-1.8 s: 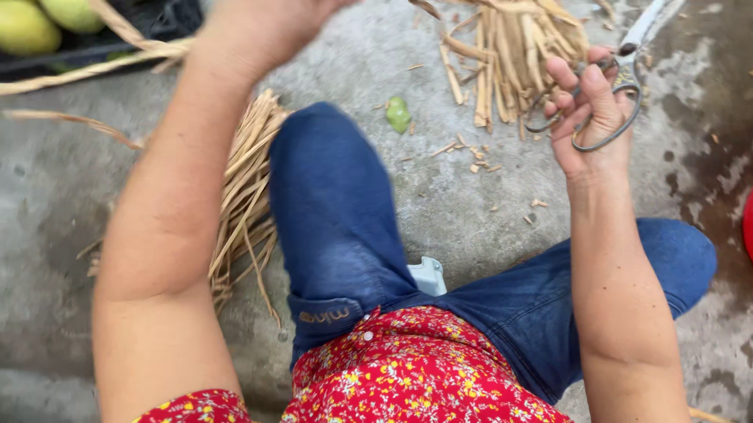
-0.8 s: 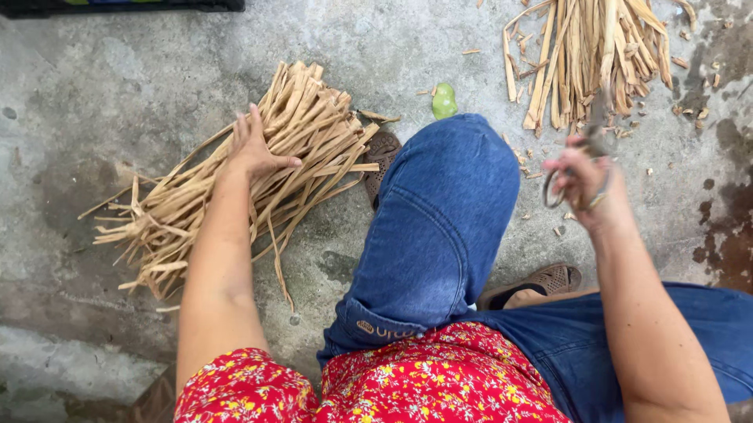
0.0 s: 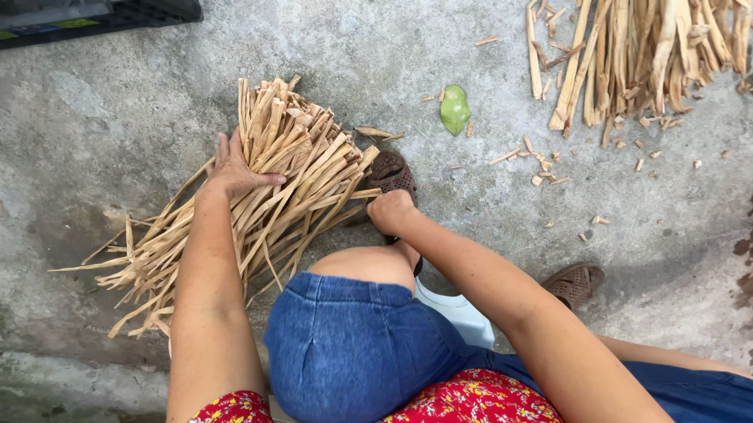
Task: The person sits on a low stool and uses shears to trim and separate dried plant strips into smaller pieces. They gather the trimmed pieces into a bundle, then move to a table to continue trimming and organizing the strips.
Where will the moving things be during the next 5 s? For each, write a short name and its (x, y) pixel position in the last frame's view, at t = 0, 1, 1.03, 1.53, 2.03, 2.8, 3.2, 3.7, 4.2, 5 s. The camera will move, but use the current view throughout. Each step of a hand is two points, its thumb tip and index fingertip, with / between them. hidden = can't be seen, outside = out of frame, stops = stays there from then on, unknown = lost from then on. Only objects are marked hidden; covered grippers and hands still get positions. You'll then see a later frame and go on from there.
metal shears: hidden (394, 183) (399, 186) (480, 193) (547, 224) (546, 236) stops
large bundle of dried strips: (253, 197) (320, 177) (327, 174) (404, 161) (412, 163) (412, 161) (417, 161) (400, 164) (393, 170) (393, 180)
dried strip used as a tie: hidden hidden hidden hidden hidden (525, 196) (494, 202) (460, 209) (458, 216) (455, 229)
left hand: (287, 184)/(233, 126) (325, 173)/(313, 166) (333, 169)/(319, 159) (460, 147)/(436, 101) (459, 147)/(431, 99) (461, 147)/(435, 99) (462, 145)/(440, 93) (430, 91)/(425, 109) (427, 118)/(417, 134) (428, 135)/(421, 152)
right hand: (378, 213)/(380, 212) (379, 200)/(380, 184) (385, 199)/(386, 183) (462, 199)/(466, 181) (532, 247)/(543, 229) (598, 205)/(586, 201) unknown

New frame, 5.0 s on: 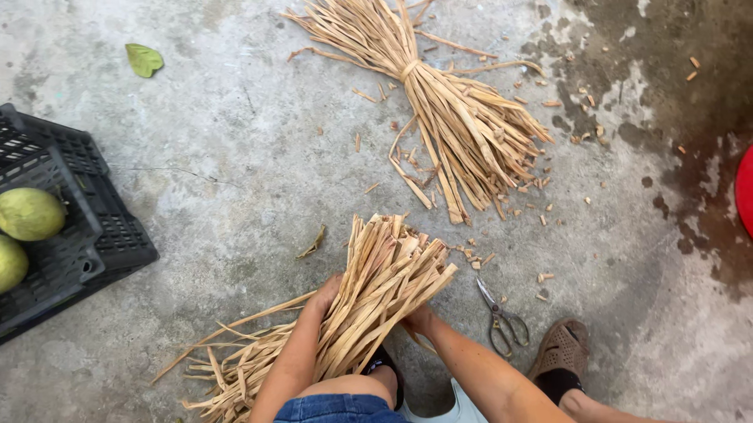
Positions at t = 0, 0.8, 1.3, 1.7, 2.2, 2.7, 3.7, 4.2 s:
large bundle of dried strips: (347, 317) (349, 326) (349, 311) (341, 303) (334, 313) (334, 317) (331, 311) (322, 277)
dried strip used as a tie: (418, 341) (427, 339) (294, 263) (326, 243) (393, 339) (375, 280) (376, 257) (426, 253)
left hand: (359, 270)/(365, 283) (355, 269)/(364, 278) (340, 251)/(339, 250) (309, 233)/(307, 235) (363, 248)/(361, 246) (368, 255)/(368, 251) (394, 290)/(387, 279) (428, 256)/(421, 233)
right hand: (383, 303)/(382, 293) (394, 308)/(387, 290) (442, 334)/(442, 336) (434, 349)/(430, 328) (379, 317)/(366, 313) (359, 265)/(359, 268) (378, 278)/(380, 278) (436, 230)/(424, 236)

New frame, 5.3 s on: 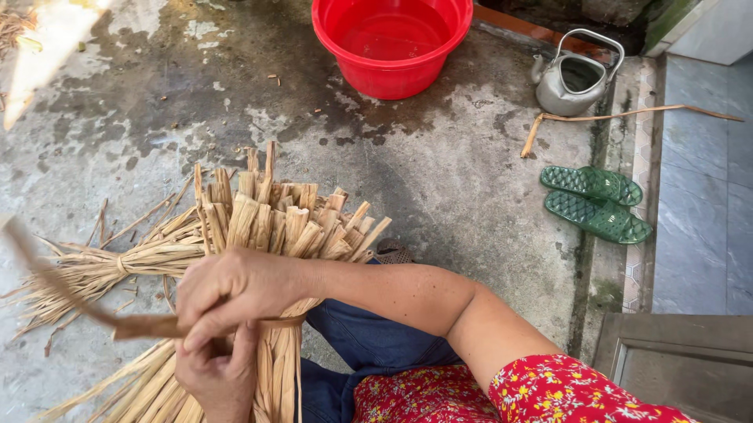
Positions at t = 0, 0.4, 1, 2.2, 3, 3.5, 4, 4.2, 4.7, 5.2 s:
large bundle of dried strips: (241, 305) (235, 310) (211, 342) (182, 417) outside outside outside outside (201, 412) outside
dried strip used as a tie: (177, 325) (152, 322) (204, 255) (193, 362) (167, 377) (168, 365) (194, 366) (176, 379) (166, 419) outside
left hand: (248, 315)/(223, 307) (223, 312)/(215, 303) (219, 303)/(177, 313) (231, 327)/(224, 315) (215, 324)/(198, 320) (225, 321)/(214, 324) (247, 320)/(226, 330) (243, 310)/(235, 320) (308, 355)/(209, 318) outside
right hand: (195, 354)/(198, 353) (174, 335)/(150, 320) (188, 335)/(179, 323) (241, 328)/(253, 311) (247, 315)/(240, 297) (236, 298)/(190, 287) (251, 297)/(223, 289) (241, 296)/(222, 279) (281, 330)/(228, 319) (252, 217)/(251, 209)

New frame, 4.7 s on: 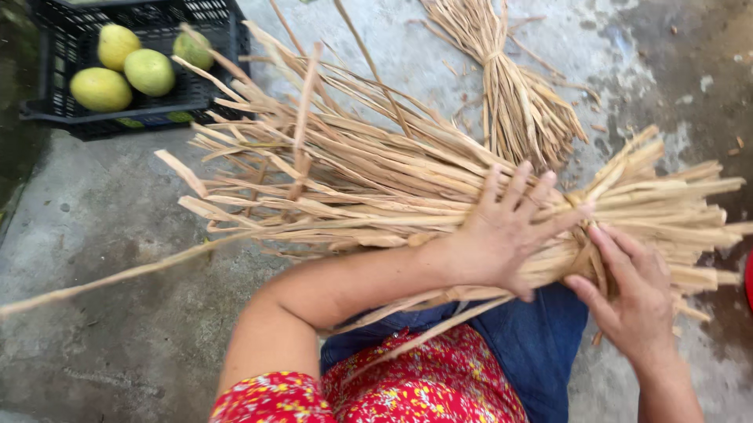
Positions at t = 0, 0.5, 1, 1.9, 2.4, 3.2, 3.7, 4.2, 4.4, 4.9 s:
metal shears: hidden (538, 268) (495, 266) (488, 262) (487, 267) (476, 282) (479, 277) (487, 277) (485, 272) (476, 255)
large bundle of dried strips: (453, 200) (394, 182) (334, 180) (181, 17) (214, 54) (201, 70) (192, 80) stops
smaller tied bundle of dried strips: (504, 76) (504, 76) (504, 76) (504, 76) (504, 76) (507, 74) (500, 48) (383, 28) (352, 22) (244, 4)
dried strip used as a tie: (585, 235) (473, 156) (355, 183) (195, 4) (206, 61) hidden hidden (193, 38) (193, 38) hidden
left hand: (527, 297)/(588, 207) (436, 220)/(437, 106) (386, 236)/(359, 111) (190, 61)/outside (279, 76)/(273, 52) (488, 87)/(503, 76) (492, 80)/(501, 76) unknown
right hand: (575, 279)/(599, 232) (647, 201)/(654, 197) (482, 287)/(499, 276) (483, 288)/(499, 279) (483, 291)/(499, 282) (477, 297)/(494, 288) (479, 297)/(495, 287) (481, 298)/(500, 292) (481, 296)/(501, 288) (476, 283)/(489, 274)

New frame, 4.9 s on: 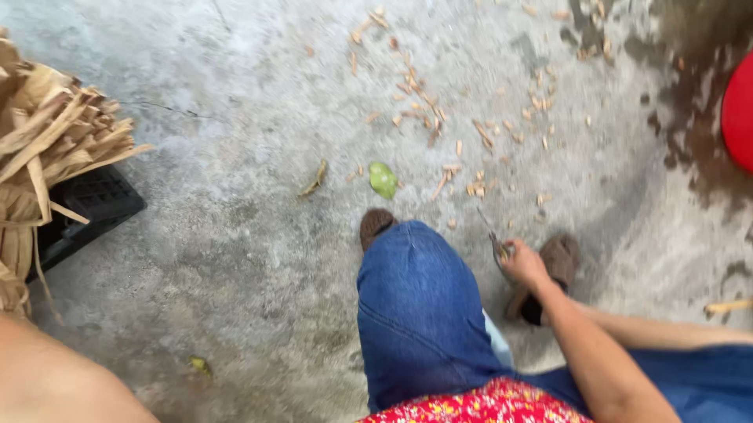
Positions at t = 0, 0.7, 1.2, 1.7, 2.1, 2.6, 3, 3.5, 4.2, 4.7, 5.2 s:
metal shears: (495, 243) (613, 200) (657, 211) (752, 186) (701, 280) outside outside outside outside outside outside
left hand: (102, 185)/(83, 157) (514, 310)/(576, 249) (568, 244)/(599, 220) (600, 201)/(618, 186) (625, 255)/(645, 236) outside outside unknown
right hand: (499, 260)/(505, 242) (621, 233)/(623, 189) (664, 230)/(632, 203) outside/(719, 175) (713, 279)/(679, 263) outside outside outside outside outside outside

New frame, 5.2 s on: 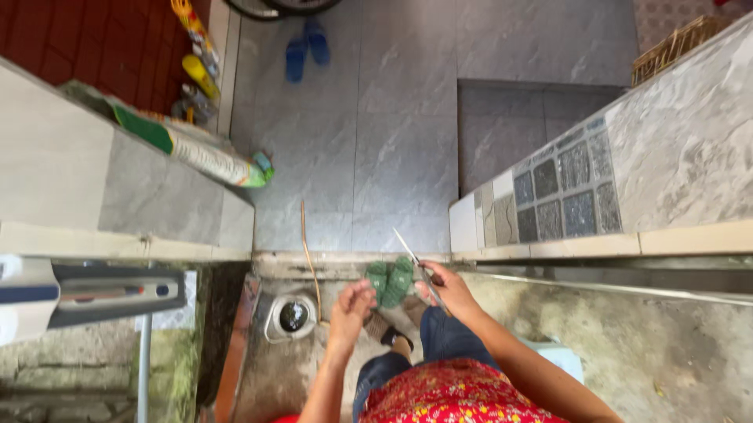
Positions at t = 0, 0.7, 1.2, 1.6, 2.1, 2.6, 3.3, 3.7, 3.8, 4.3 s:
metal shears: (422, 271) (374, 224) (378, 219) (377, 228) (375, 227) (378, 213) outside outside outside outside
long bent dried strip: (309, 261) (309, 261) (309, 261) (306, 257) (308, 258) (361, 237) (407, 89) (460, 39) (463, 33) outside
left hand: (368, 294)/(369, 285) (365, 264)/(365, 258) (331, 238)/(330, 236) (314, 245)/(306, 241) (319, 242)/(307, 236) (351, 217)/(348, 211) (388, 78)/(393, 84) (379, 76)/(382, 80) (370, 72)/(372, 76) outside
right hand: (419, 285)/(418, 264) (372, 238)/(372, 228) (375, 226)/(376, 220) (374, 231)/(376, 228) (370, 231)/(371, 229) (372, 221)/(373, 211) outside outside outside outside

